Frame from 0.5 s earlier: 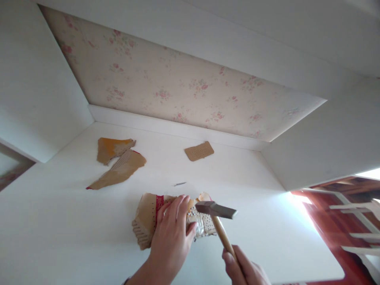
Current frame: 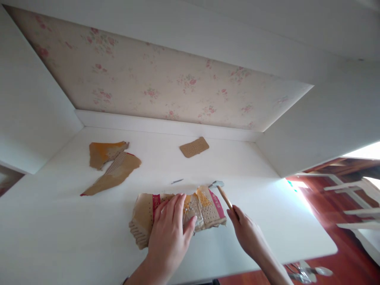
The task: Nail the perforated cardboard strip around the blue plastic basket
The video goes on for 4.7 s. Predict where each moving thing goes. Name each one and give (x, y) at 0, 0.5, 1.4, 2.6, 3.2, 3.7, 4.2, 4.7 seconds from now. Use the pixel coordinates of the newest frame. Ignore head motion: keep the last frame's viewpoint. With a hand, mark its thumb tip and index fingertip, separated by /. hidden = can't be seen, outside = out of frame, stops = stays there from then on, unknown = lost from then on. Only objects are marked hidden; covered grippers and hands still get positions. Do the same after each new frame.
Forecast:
hammer with wooden handle: (230, 207) (225, 203) (231, 216) stops
perforated cardboard strip wrapped around blue basket: (178, 215) (178, 213) (171, 213) (165, 206) stops
small metal nail: (176, 181) (176, 181) (173, 182) (180, 200) hidden hidden hidden hidden
left hand: (190, 216)/(185, 196) (192, 217)/(185, 197) (186, 219)/(177, 200) (181, 213)/(177, 197) (180, 207)/(184, 202) (179, 210)/(182, 198) (182, 206)/(183, 193) (179, 207)/(184, 196)
right hand: (230, 210)/(228, 213) (224, 203)/(221, 206) (172, 183)/(170, 177) (188, 201)/(183, 203) (187, 204)/(184, 202) (193, 199)/(191, 197) (190, 200)/(186, 199) (185, 200)/(179, 198)

